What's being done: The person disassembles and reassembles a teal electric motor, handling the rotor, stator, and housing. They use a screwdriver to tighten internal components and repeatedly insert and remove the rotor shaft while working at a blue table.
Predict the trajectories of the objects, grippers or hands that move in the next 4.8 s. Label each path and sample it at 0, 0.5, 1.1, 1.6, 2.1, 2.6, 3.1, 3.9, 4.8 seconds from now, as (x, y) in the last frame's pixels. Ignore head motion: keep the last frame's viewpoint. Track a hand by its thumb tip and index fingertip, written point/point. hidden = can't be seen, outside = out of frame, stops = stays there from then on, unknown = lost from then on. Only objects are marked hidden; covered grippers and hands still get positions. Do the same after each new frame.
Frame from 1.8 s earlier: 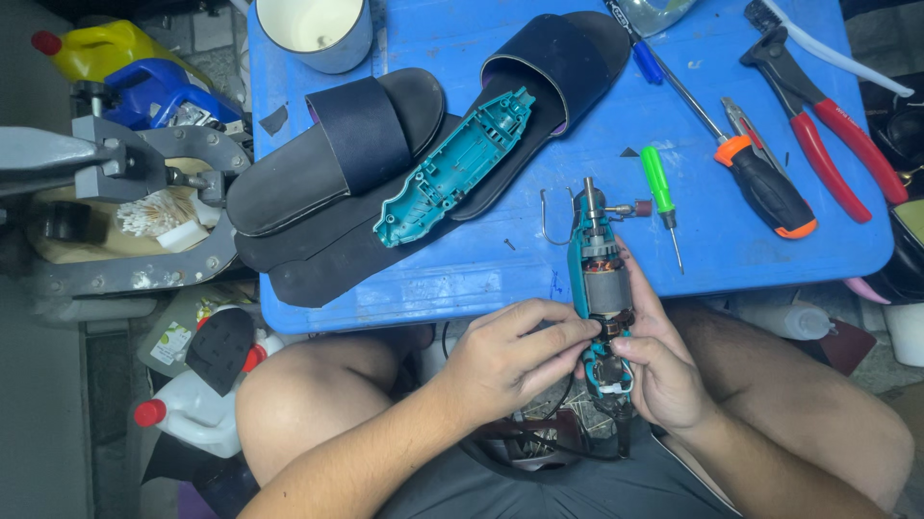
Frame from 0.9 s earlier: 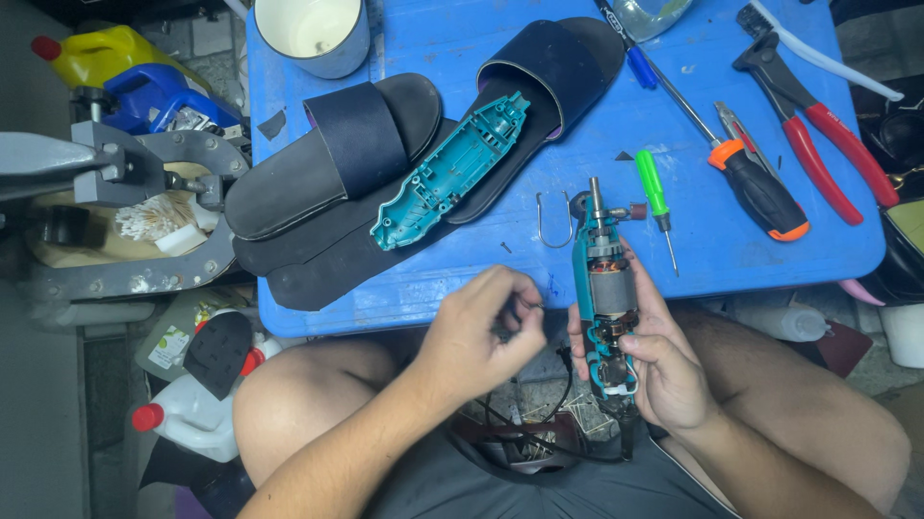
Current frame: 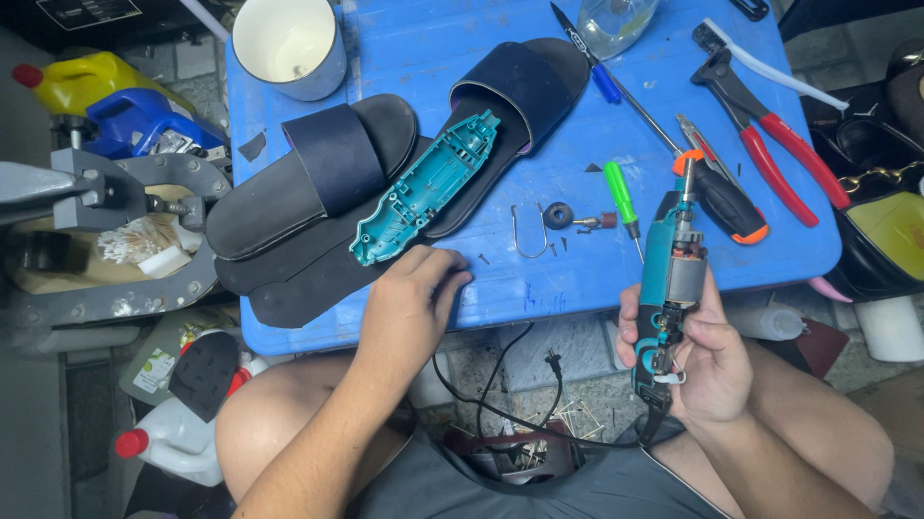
teal rotary tool with exposed motor: (674, 284) (562, 301) (462, 310) (407, 307) (257, 293) (403, 310) (523, 309) (554, 279) (530, 320)
left hand: (467, 276)/(459, 264) (402, 264)/(400, 252) (335, 275)/(333, 258) (299, 279)/(296, 253) (243, 335)/(246, 329) (356, 360)/(369, 345) (365, 424)/(374, 426) (419, 323)/(420, 315) (323, 334)/(321, 325)
right hand: (697, 319)/(667, 250) (569, 361)/(596, 244) (453, 372)/(504, 262) (406, 368)/(452, 267) (231, 369)/(283, 263) (401, 369)/(435, 282) (526, 333)/(522, 297) (572, 302)/(546, 273) (533, 350)/(525, 322)

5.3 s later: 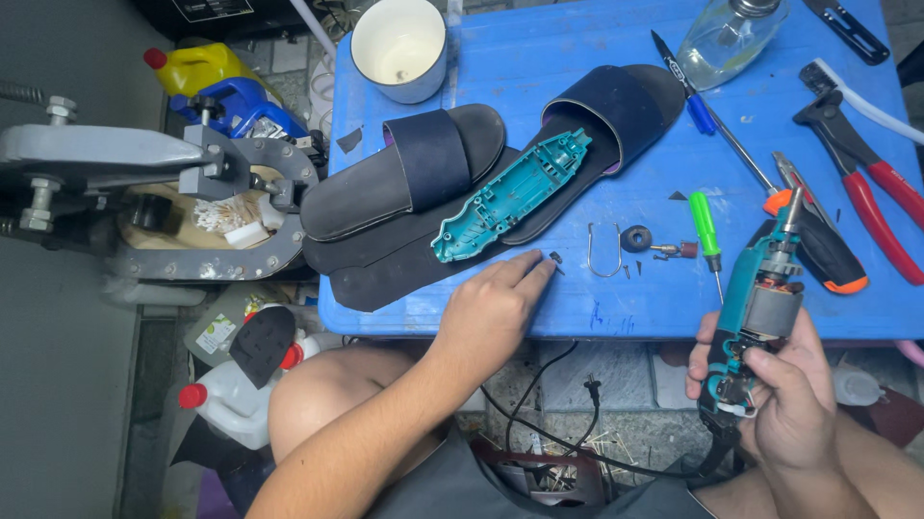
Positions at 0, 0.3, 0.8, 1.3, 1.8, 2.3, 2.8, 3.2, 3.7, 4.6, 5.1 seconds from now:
teal rotary tool with exposed motor: (756, 316) (732, 313) (737, 321) (762, 328) (743, 317) (724, 318) (740, 324) (756, 328) (749, 327) (757, 336) (739, 348)
left hand: (527, 294)/(547, 261) (523, 238)/(511, 206) (532, 236)/(520, 224) (531, 228)/(520, 215) (538, 284)/(539, 263) (540, 277)/(551, 260) (567, 275)/(572, 259) (558, 260)/(557, 250) (559, 266)/(558, 253) (560, 269)/(571, 247) (564, 270)/(569, 253)
right hand: (756, 351)/(746, 308) (749, 351)/(724, 292) (763, 360)/(720, 304) (798, 373)/(728, 286) (772, 356)/(727, 299) (750, 355)/(714, 299) (767, 362)/(725, 305) (787, 367)/(740, 308) (780, 366)/(736, 306) (796, 375)/(741, 307) (766, 383)/(733, 307)

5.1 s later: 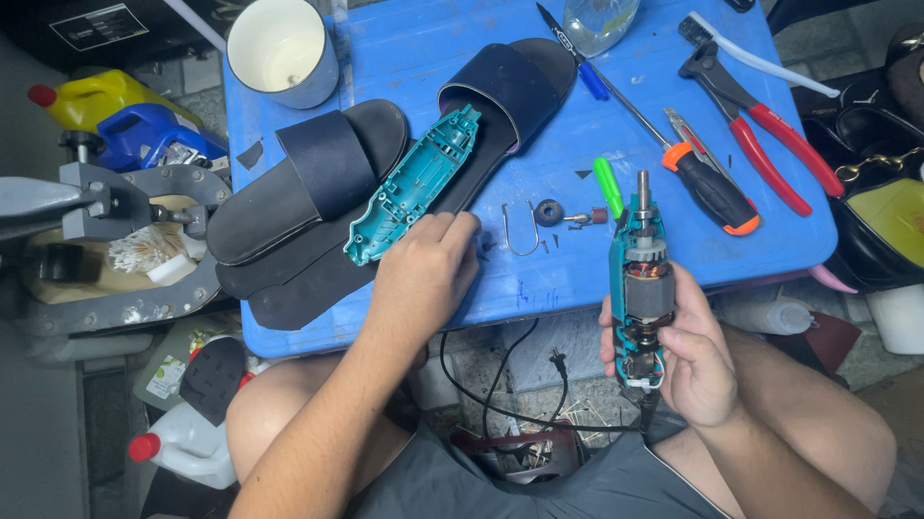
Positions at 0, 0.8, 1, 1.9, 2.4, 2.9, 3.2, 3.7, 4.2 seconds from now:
teal rotary tool with exposed motor: (642, 298) (590, 286) (582, 290) (616, 288) (621, 292) (612, 294) (602, 298) (588, 283) (587, 288)
small metal brush holder: hidden (553, 320) (545, 314) hidden hidden (539, 334) (538, 335) (541, 314) (546, 310)
left hand: (469, 249)/(469, 231) (543, 326)/(542, 310) (537, 323)/(537, 304) (455, 261)/(454, 242) (467, 272)/(460, 245) (531, 343)/(510, 311) (532, 348)/(528, 320) (522, 316)/(527, 301) (530, 315)/(525, 297)
right hand: (666, 329)/(635, 260) (605, 336)/(598, 250) (602, 339)/(587, 254) (637, 333)/(614, 252) (649, 334)/(610, 267) (640, 334)/(602, 272) (630, 343)/(594, 269) (587, 351)/(604, 248) (583, 351)/(599, 254)

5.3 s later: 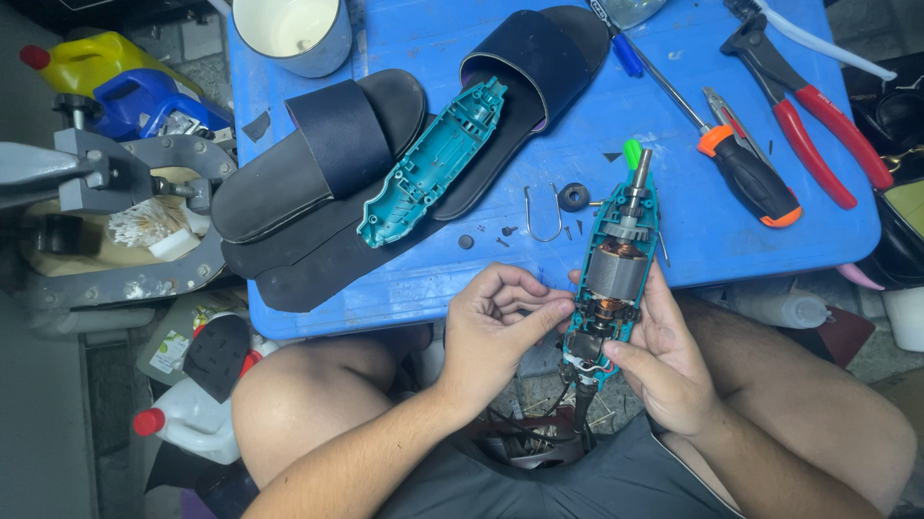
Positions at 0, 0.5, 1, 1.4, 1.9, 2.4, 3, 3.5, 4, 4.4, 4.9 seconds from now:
left hand: (558, 309)/(541, 292) (563, 309)/(543, 294) (559, 318)/(540, 292) (569, 327)/(550, 299) (568, 324)/(555, 305) (571, 327)/(561, 315) (575, 317)/(550, 306) (578, 319)/(553, 302) (571, 316)/(537, 312) (573, 319)/(541, 320) (574, 320)/(546, 326)
right hand: (609, 347)/(627, 240) (606, 348)/(626, 243) (611, 349)/(608, 248) (626, 337)/(600, 257) (620, 347)/(597, 257) (620, 346)/(608, 250) (624, 345)/(617, 244) (622, 345)/(619, 245) (620, 344)/(619, 243) (624, 348)/(618, 246) (625, 351)/(607, 255)

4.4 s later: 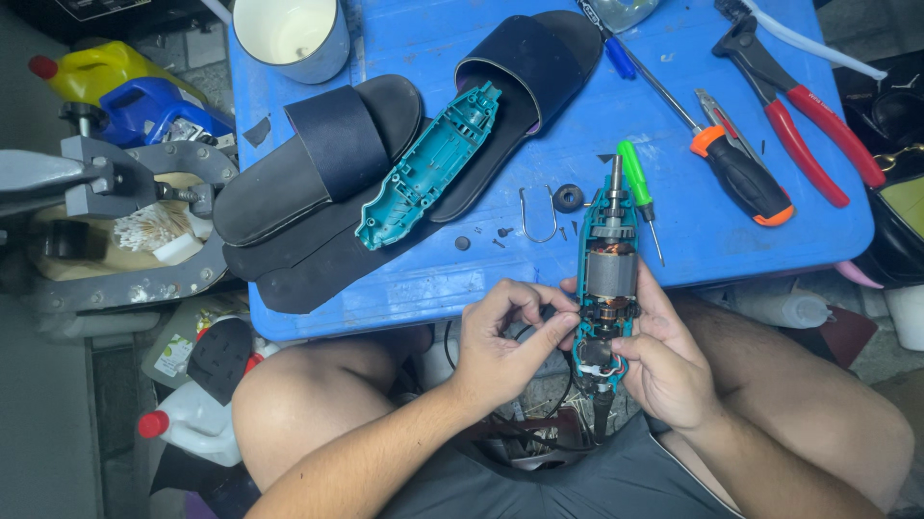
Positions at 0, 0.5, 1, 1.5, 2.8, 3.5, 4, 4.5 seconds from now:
teal rotary tool with exposed motor: (608, 281) (602, 284) (596, 289) (577, 285) (534, 268) (538, 268) stops
left hand: (566, 318)/(533, 319) (566, 319)/(538, 324) (562, 322)/(537, 296) (565, 337)/(557, 262) (533, 303)/(535, 245) stops
right hand: (617, 347)/(612, 246) (617, 350)/(601, 255) (605, 349)/(610, 250) (588, 347)/(601, 278) (584, 297)/(583, 284) (589, 303)/(586, 293) (588, 308)/(585, 293) (594, 304)/(591, 298)

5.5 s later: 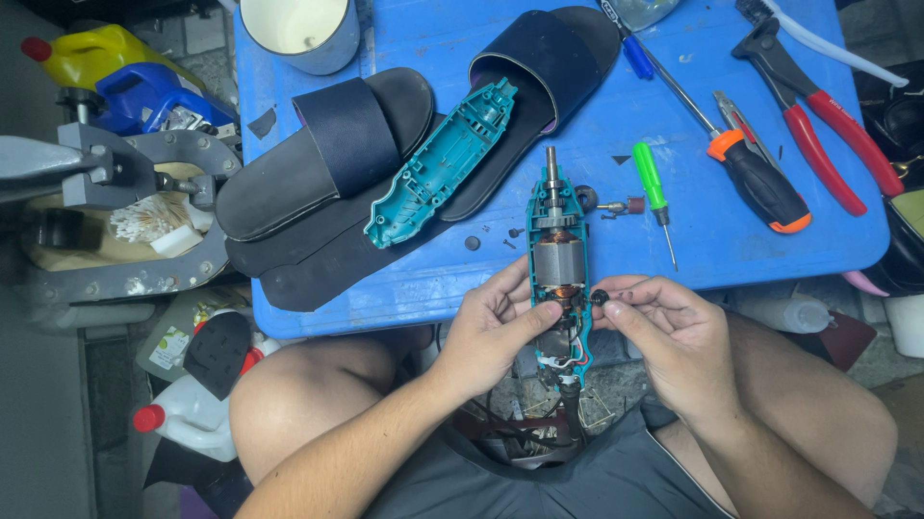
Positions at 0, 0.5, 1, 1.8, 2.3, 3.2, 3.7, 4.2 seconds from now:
teal rotary tool with exposed motor: (560, 274) (562, 277) (567, 276) (581, 288) (579, 294) (614, 309) (663, 293) (736, 255)
black brush cap with holder: (599, 297) (595, 299) (597, 294) (609, 313) hidden hidden hidden hidden
left hand: (555, 310)/(555, 250) (560, 315)/(554, 246) (568, 317)/(560, 243) (576, 328)/(574, 256) (572, 333)/(573, 260) (602, 351)/(606, 272) (656, 329)/(617, 261) (518, 178)/(450, 70)
right hand: (617, 308)/(611, 300) (612, 313)/(610, 302) (610, 308)/(611, 302) (622, 330)/(624, 328) (622, 331)/(622, 325) (642, 337)/(614, 288) (697, 306)/(639, 295) (775, 276)/(698, 269)

